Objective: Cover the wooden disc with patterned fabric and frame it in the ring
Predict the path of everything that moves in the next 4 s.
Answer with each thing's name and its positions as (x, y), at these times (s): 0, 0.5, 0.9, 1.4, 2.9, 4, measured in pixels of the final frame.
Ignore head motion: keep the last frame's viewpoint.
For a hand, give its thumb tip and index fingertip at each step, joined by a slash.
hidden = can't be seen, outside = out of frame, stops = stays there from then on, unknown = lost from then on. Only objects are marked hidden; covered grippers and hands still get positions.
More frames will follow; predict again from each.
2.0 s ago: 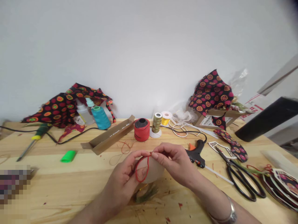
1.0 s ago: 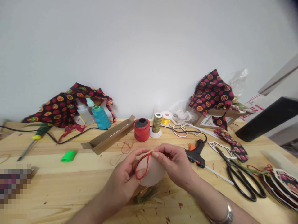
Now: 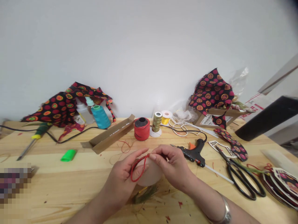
black hot glue gun with glue stick: (194, 154) (194, 154) (194, 154) (194, 154) (194, 154) (194, 128)
left hand: (148, 164)/(148, 149) (147, 164)/(146, 156) (147, 163)/(146, 157) (144, 165)/(150, 160) (145, 159)/(145, 154) (142, 156)/(141, 153)
right hand: (151, 154)/(149, 160) (152, 154)/(150, 160) (151, 155)/(150, 162) (151, 154)/(150, 161) (199, 141)/(182, 138) (186, 137)/(180, 130)

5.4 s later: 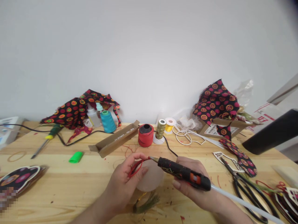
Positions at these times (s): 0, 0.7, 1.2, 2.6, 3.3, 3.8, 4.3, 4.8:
right hand: (171, 181)/(183, 185) (171, 180)/(185, 184) (176, 177)/(188, 182) stops

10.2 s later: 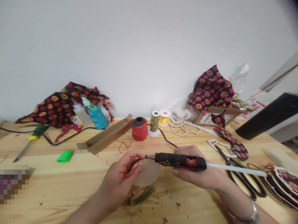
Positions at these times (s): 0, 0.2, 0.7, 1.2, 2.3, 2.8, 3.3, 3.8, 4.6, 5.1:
round wooden disc ornament with red loop and green tassel: (146, 172) (145, 172) (145, 171) (145, 171) (143, 168) (144, 169) (143, 173) (133, 181) (144, 174) (145, 173)
black hot glue gun with glue stick: (180, 161) (181, 161) (182, 160) (182, 160) (175, 157) (167, 159) stops
left hand: (143, 165)/(143, 160) (143, 164)/(143, 160) (143, 164)/(143, 159) (143, 163)/(143, 159) (141, 160)/(140, 156) (142, 160)/(140, 155) (142, 163)/(142, 150) (142, 168)/(144, 162) (145, 165)/(141, 153) (144, 165)/(143, 157)
right hand: (171, 171)/(186, 173) (172, 171)/(186, 173) (173, 170)/(187, 173) (175, 170)/(187, 172) (174, 161)/(178, 161) (181, 162)/(166, 150) (149, 157)/(146, 161) (130, 173)/(133, 176) (154, 139)/(157, 141) (159, 142)/(155, 130)

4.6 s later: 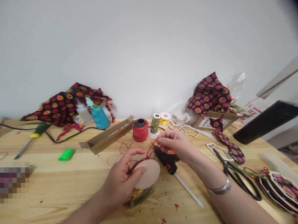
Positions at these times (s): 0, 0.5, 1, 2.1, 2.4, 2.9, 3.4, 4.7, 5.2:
right hand: (156, 140)/(158, 143) (159, 143)/(156, 132) (163, 158)/(153, 156) (161, 163)/(147, 159) (162, 163)/(147, 159) (163, 165)/(148, 158) (157, 172)/(142, 162) (164, 166)/(148, 157) (163, 166)/(146, 158)

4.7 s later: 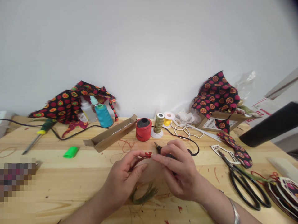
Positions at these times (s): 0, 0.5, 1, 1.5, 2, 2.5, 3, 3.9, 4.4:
round wooden disc ornament with red loop and green tassel: (148, 170) (149, 170) (150, 174) (153, 182) stops
left hand: (145, 164)/(147, 157) (144, 163)/(148, 156) (148, 168)/(151, 162) (152, 175)/(156, 170) (152, 177)/(157, 172) stops
right hand: (168, 166)/(152, 157) (167, 167)/(150, 158) (158, 157)/(157, 163) (156, 166)/(160, 176) (158, 168)/(159, 178) (158, 169)/(160, 178) (158, 169)/(160, 179) (159, 173)/(161, 180) (161, 171)/(160, 180)

